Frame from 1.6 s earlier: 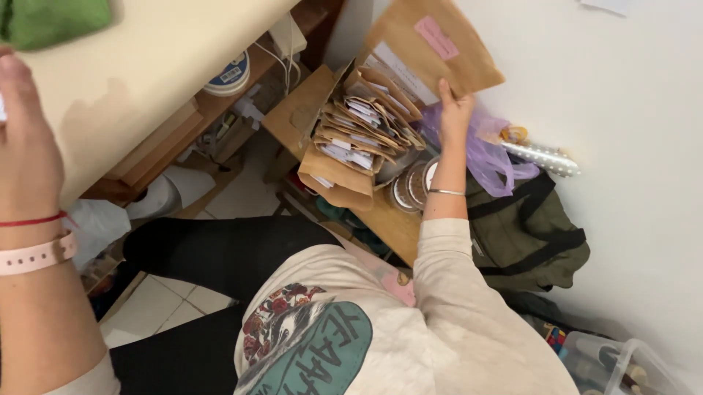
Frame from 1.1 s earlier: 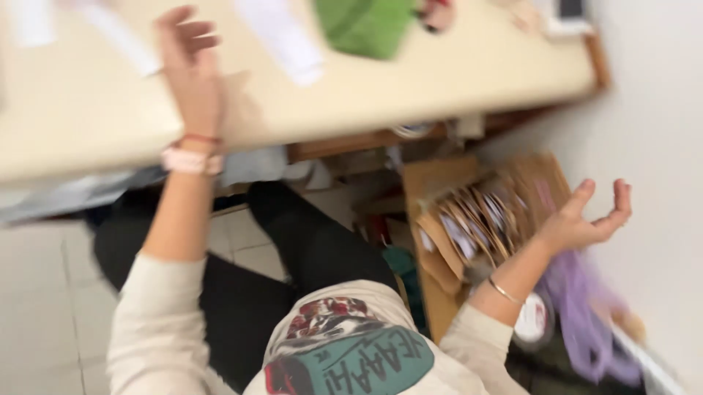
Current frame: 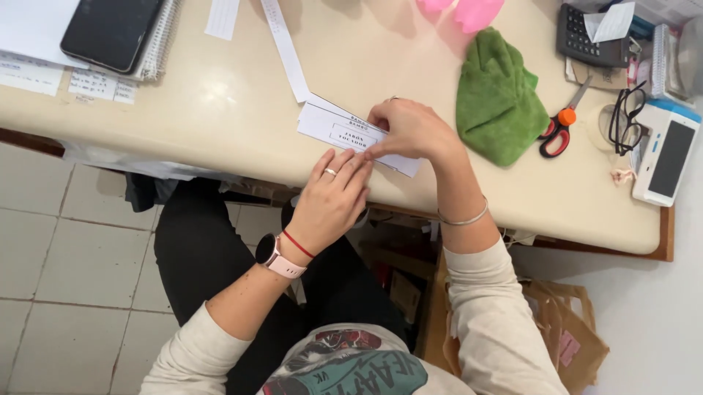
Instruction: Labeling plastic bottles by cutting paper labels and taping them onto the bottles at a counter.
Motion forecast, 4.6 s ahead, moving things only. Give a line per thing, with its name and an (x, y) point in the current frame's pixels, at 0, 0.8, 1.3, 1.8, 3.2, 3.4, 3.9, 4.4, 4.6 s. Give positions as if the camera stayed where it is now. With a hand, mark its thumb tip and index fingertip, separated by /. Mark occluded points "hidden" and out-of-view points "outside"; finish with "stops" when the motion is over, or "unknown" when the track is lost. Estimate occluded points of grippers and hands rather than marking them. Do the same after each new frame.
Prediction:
white printed paper label: (354, 138) (364, 117) (360, 112) (364, 111) (373, 73) stops
white printed paper label: hidden hidden hidden (373, 134) (372, 62) (370, 33) stops
white printed paper label: hidden hidden hidden hidden (361, 138) (361, 138) (361, 138) (361, 138) (351, 148)
long white paper strip: (286, 49) (251, 31) (255, 37) stops
left hand: (369, 189)/(373, 161) (313, 111)/(313, 97) (323, 114)/(306, 63) (314, 113)/(318, 87) (322, 60)/(317, 63) (321, 25)/(320, 28) (340, 107)/(324, 85) (326, 147)/(319, 111) (316, 156)/(306, 117)
right hand: (369, 156)/(373, 131) (377, 133)/(380, 117) (374, 124)/(373, 113) (380, 107)/(377, 108) (397, 62)/(401, 48) (402, 37)/(409, 20) (396, 86)/(403, 70) (395, 155)/(390, 128) (387, 162)/(382, 134)

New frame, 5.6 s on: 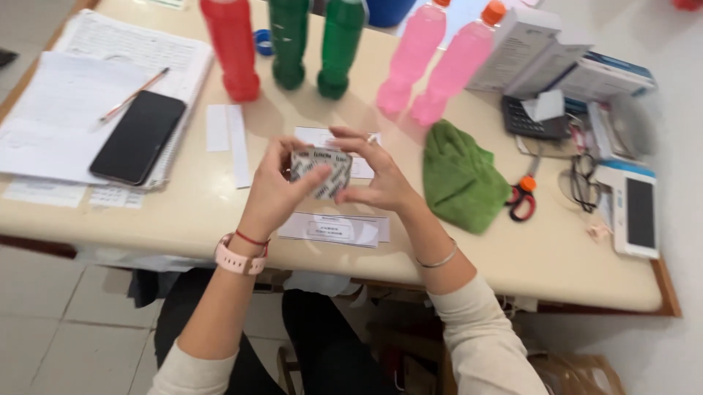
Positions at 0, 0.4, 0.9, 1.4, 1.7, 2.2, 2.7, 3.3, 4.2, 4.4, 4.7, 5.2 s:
white printed paper label: (360, 168) (360, 168) (360, 168) (360, 168) (360, 168) (360, 168) (360, 168) (360, 168) (339, 170) (334, 177) stops
roll of clear tape: (321, 172) (344, 158) (341, 171) (338, 170) (332, 161) (323, 170) (321, 173) (317, 169) (373, 126) (350, 144) (329, 168) (331, 164)
left hand: (328, 176)/(300, 154) (334, 163)/(339, 138) (333, 168)/(328, 141) (318, 162)/(320, 137) (324, 166)/(317, 140) (325, 184)/(315, 168) (323, 186)/(308, 159) (304, 164)/(303, 159) (331, 197)/(329, 178) (315, 185)/(318, 165) (314, 161)/(310, 143) (303, 158)/(304, 163)
right hand: (330, 205)/(335, 141) (346, 149)/(343, 162) (340, 160)/(346, 174) (340, 173)/(340, 178) (329, 177)/(333, 177) (322, 197)/(324, 194) (321, 201)/(320, 195) (326, 189)/(324, 187) (380, 140)/(381, 138) (361, 156)/(363, 155) (341, 181)/(342, 178) (339, 178)/(343, 173)

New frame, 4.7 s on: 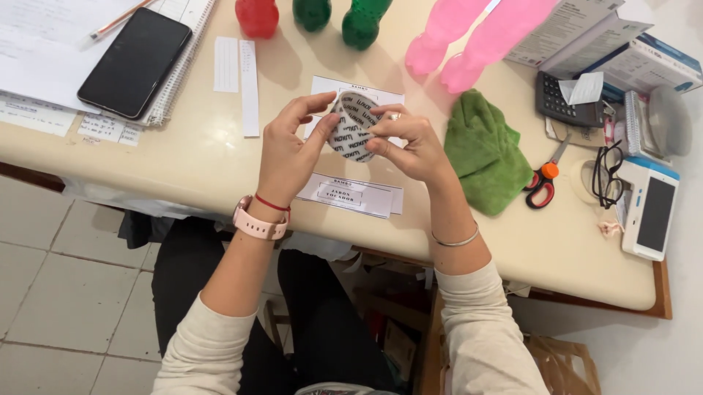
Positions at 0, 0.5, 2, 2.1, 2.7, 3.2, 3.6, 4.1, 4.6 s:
white printed paper label: (316, 127) (316, 127) (316, 127) (316, 127) (316, 127) (316, 127) (357, 131) (363, 131) (342, 108)
roll of clear tape: (354, 126) (355, 122) (470, 166) (469, 165) (471, 159) (470, 159) (466, 160) (453, 162) (439, 133)
left hand: (338, 116)/(337, 94) (327, 111)/(328, 117) (283, 98)/(284, 86) (281, 99)/(280, 87) (283, 106)/(279, 93) (283, 108)/(280, 96) (284, 109)/(282, 97) (294, 108)/(285, 96) (255, 72)/(229, 59)
right hand: (363, 143)/(365, 140) (361, 139)/(366, 134) (442, 145)/(450, 151) (442, 145)/(449, 150) (444, 139)/(452, 144) (441, 138)/(450, 144) (437, 140)/(444, 145) (428, 146)/(434, 152) (407, 129)/(423, 88)

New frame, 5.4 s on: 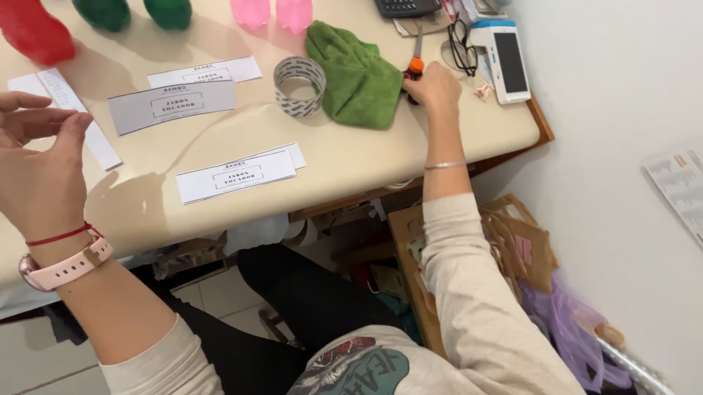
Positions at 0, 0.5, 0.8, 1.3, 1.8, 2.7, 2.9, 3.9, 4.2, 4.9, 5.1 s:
white printed paper label: (174, 106) (175, 108) (165, 111) (167, 116) (164, 117) (150, 116) (146, 119) (98, 121) (63, 113) (61, 168) (51, 160)
white printed paper label: (205, 74) (205, 74) (205, 74) (205, 74) (205, 74) (205, 74) (205, 74) (205, 74) (205, 74) (206, 118) (198, 90)
red and black scissors: (416, 68) (415, 51) (345, 51) (271, 68) (263, 71) (262, 84) (253, 83) (272, 93) (260, 100) (227, 143) (227, 143)
left hand: (83, 111)/(48, 107) (91, 113)/(50, 107) (78, 115)/(37, 110) (73, 121)/(45, 123) (70, 123)/(42, 126) (52, 119)/(21, 126) (48, 120)/(15, 128) outside (2, 119)/outside outside outside
right hand: (400, 79)/(426, 83) (408, 63)/(405, 65) (378, 81)/(363, 46) (319, 60)/(303, 41) (292, 39)/(292, 50) (302, 57)/(283, 58) (284, 44)/(285, 52) (314, 83)/(295, 71) (314, 103)/(291, 81) (234, 133)/(203, 133) (205, 114)/(189, 97)

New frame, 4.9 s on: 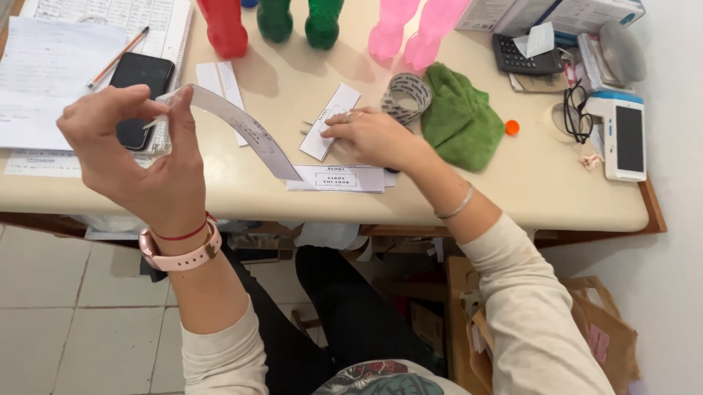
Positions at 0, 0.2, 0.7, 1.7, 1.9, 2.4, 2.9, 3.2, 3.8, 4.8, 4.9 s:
white printed paper label: (250, 129) (245, 123) (229, 117) (169, 124) (179, 124) (251, 121) (268, 97) stops
white printed paper label: (331, 121) (331, 97) (329, 89) stops
pink bottle with orange cap: (392, 29) (392, 29) (392, 29) (266, 70) stops
left hand: (180, 81)/(140, 98) (165, 79)/(123, 95) (123, 89)/(65, 114) (61, 86)/outside (90, 86)/(17, 107) (165, 103)/(103, 91) (180, 103)/(128, 85) (178, 102)/(128, 85) (200, 88)/(135, 55) (233, 76)/(135, 37) (233, 77)/(132, 36)
right hand: (345, 139)/(319, 133) (325, 118)/(315, 102) outside (243, 96)/(286, 32) (317, 152)/(323, 93) (340, 121)/(350, 117) (351, 73)/(364, 69) (347, 70)/(359, 58) (327, 48)/(336, 25) (256, 46)/(254, 15) (254, 46)/(254, 16)

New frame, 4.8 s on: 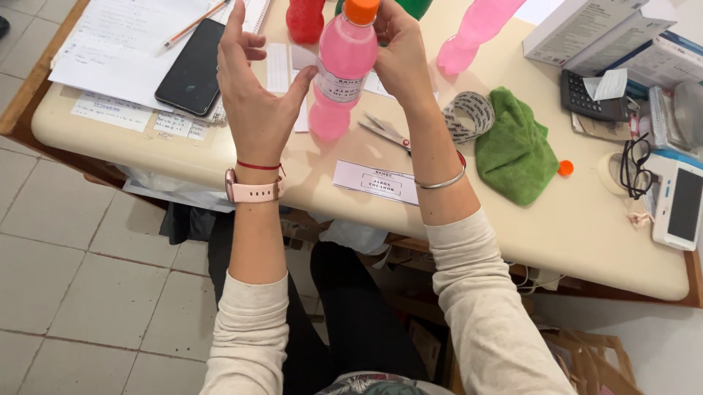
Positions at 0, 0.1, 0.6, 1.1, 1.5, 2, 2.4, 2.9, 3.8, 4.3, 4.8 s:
white printed paper label: (339, 88) (339, 89) (336, 89) (325, 84) (330, 85) (333, 86) (338, 85) (348, 93) (550, 69) (613, 61) (618, 62)
roll of clear tape: (468, 117) (468, 117) (468, 117) (468, 117) (468, 117) (468, 117) (468, 117) (468, 117) (468, 117) (468, 117) (451, 97)
pink bottle with orange cap: (344, 66) (344, 65) (343, 63) (341, 63) (337, 64) (340, 64) (343, 64) (349, 70) (540, 68) (604, 68) (612, 67)
left hand: (315, 64)/(238, 8) (315, 64)/(236, 7) (314, 67)/(232, 9) (248, 54)/(187, 2) (283, 29)/outside (345, 30)/outside (328, 14)/(338, 25) (330, 26)/(352, 54) (311, 47)/(324, 53) (368, 112)/(369, 86) (386, 121)/(377, 84)
right hand: (342, 39)/(349, 8) (341, 38)/(349, 9) (389, 41)/(323, 33) (347, 47)/(332, 35) (347, 49)/(332, 44) (355, 56)/(326, 7) (356, 54)/(331, 2) (354, 63)/(326, 12) unknown

